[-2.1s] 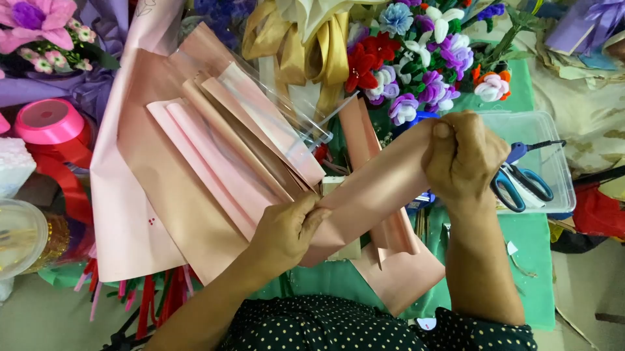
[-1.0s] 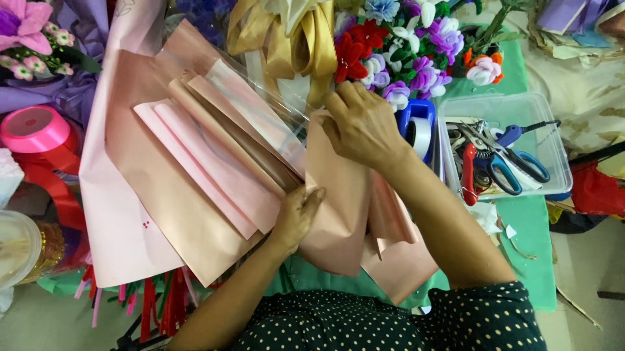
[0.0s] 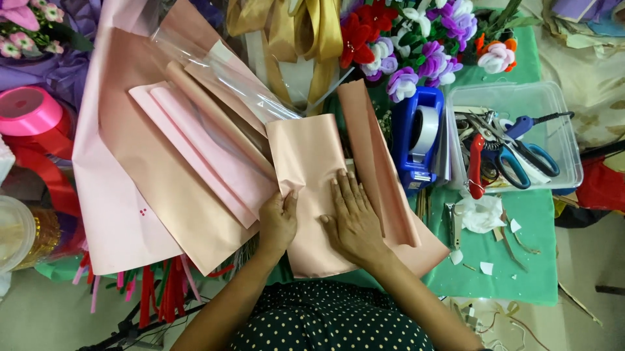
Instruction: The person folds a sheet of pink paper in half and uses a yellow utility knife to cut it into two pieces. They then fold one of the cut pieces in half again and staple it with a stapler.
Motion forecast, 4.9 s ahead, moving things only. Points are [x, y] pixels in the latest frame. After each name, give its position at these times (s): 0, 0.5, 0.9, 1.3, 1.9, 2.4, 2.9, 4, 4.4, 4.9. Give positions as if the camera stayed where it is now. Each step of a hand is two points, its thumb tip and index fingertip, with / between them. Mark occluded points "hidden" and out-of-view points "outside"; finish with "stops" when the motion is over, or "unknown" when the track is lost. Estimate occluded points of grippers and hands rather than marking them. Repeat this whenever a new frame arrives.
folded rose-pink paper sheet: [314, 195] [316, 194] [320, 199] [315, 208] [316, 204] [309, 206] [308, 206] [312, 195] [313, 195] [305, 177]
left hand: [294, 191]/[295, 206] [299, 187]/[302, 199] [305, 193]/[307, 205] [296, 201]/[299, 214] [329, 206]/[335, 202] [335, 189]/[348, 180] [342, 171]/[342, 161] [363, 127]/[353, 122] [333, 142]/[331, 137] [325, 108]/[323, 106]
right hand: [322, 216]/[333, 180] [324, 221]/[338, 184] [324, 222]/[338, 187] [325, 229]/[340, 193] [323, 228]/[339, 192] [324, 227]/[338, 192] [324, 228]/[339, 193] [326, 229]/[339, 193] [327, 222]/[340, 188] [326, 217]/[337, 185]

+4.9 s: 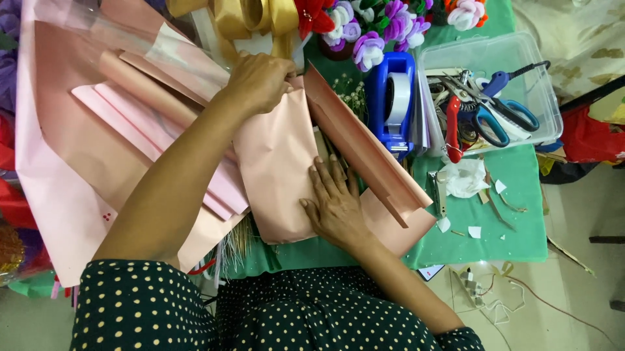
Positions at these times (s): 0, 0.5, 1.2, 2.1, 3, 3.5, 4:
curled rose-gold paper sheet: [364, 140] [364, 140] [364, 140] [364, 140] [342, 125] [330, 97] [330, 100]
left hand: [290, 87]/[289, 84] [315, 171]/[315, 162] [319, 176]/[315, 160] [327, 206]/[315, 162] stops
right hand: [303, 199]/[311, 166] [304, 198]/[309, 168] [348, 194]/[337, 188] [329, 210]/[324, 223] [368, 198]/[375, 174] [348, 147]/[349, 120] [335, 140]/[332, 137]

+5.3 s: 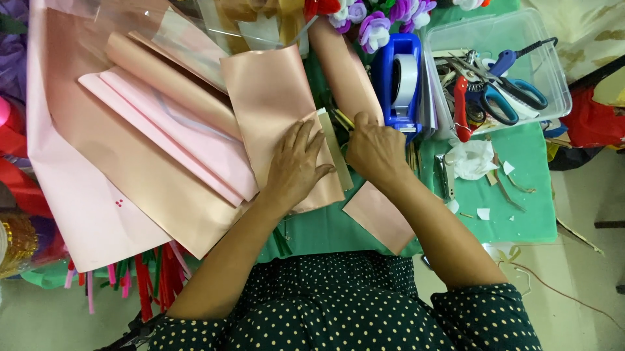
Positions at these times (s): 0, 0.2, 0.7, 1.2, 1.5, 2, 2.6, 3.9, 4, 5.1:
curled rose-gold paper sheet: [347, 78] [341, 97] stops
yellow utility knife: [350, 125] [363, 132] [383, 207] [369, 231] [371, 228] [369, 227] [367, 227] [370, 223] [371, 224] [370, 214]
left hand: [333, 168]/[322, 134] [332, 170]/[324, 144] [335, 177]/[325, 145] [338, 173]/[325, 144] [337, 169]/[325, 141] [337, 169]/[324, 143] [341, 174]/[324, 142] stops
right hand: [353, 137]/[363, 133] [365, 147]/[382, 144] [393, 223]/[392, 218] [383, 243]/[377, 227] [380, 244]/[379, 227] [377, 243]/[376, 229] [372, 241]/[373, 232] [377, 237]/[378, 226] [377, 236]/[378, 225] [373, 226]/[370, 199]

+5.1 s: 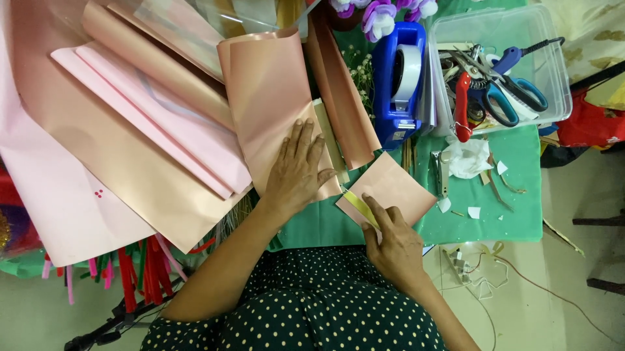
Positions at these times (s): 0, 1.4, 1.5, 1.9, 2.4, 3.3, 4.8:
folded rose-pink paper sheet: [275, 117] [278, 119] [278, 118] [279, 121] [279, 121] [279, 120] [295, 133]
yellow utility knife: [364, 211] [355, 192] [354, 189] [348, 174] [341, 154] [367, 163] [366, 206]
right hand: [367, 223]/[365, 196] [365, 207]/[360, 184] [363, 204]/[356, 180] [358, 190]/[352, 164] [354, 169]/[345, 145] [367, 181]/[376, 148] [352, 221]/[337, 207]

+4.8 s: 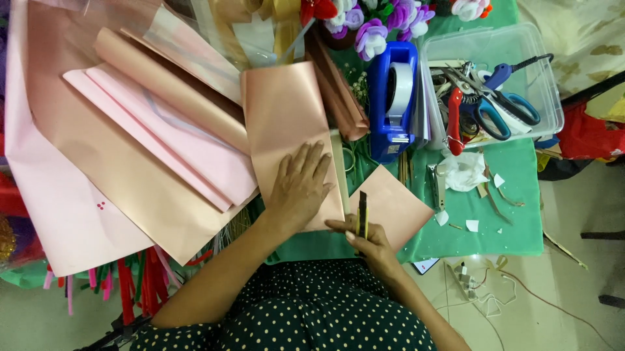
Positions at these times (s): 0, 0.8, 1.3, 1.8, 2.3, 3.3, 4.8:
folded rose-pink paper sheet: [292, 148] [293, 177] [292, 187] stops
yellow utility knife: [362, 219] [370, 252] [368, 263] [365, 266] [372, 242] [373, 220] [368, 211]
left hand: [332, 186]/[328, 157] [334, 183]/[329, 153] [323, 163]/[320, 134] [322, 165]/[318, 132] [320, 165]/[314, 142] [326, 182]/[319, 146] [325, 199]/[319, 148]
right hand: [348, 234]/[334, 220] [349, 261]/[333, 254] [350, 274]/[332, 265] [349, 277]/[331, 265] [353, 256]/[344, 229] [349, 236]/[332, 215] [372, 223]/[367, 205]

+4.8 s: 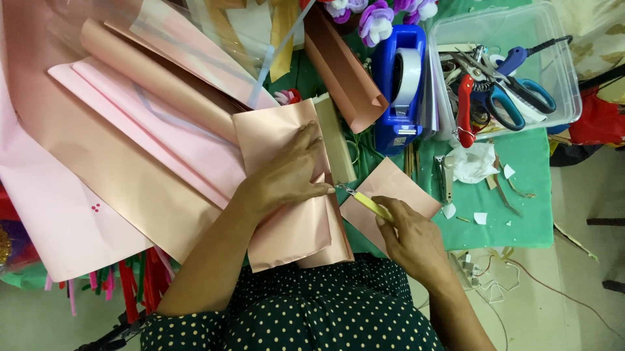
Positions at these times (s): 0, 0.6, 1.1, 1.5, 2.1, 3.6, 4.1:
yellow utility knife: [373, 207] [362, 198] [354, 195] [351, 190] [343, 175] [326, 117] [367, 127]
left hand: [328, 194]/[321, 141] [339, 186]/[320, 142] [323, 173]/[318, 133] [325, 177]/[318, 136] stops
right hand: [377, 219]/[372, 200] [367, 205]/[365, 188] [367, 207]/[360, 186] [368, 205]/[359, 184] [362, 189]/[354, 168] [345, 135]/[336, 114] [381, 156]/[374, 124]

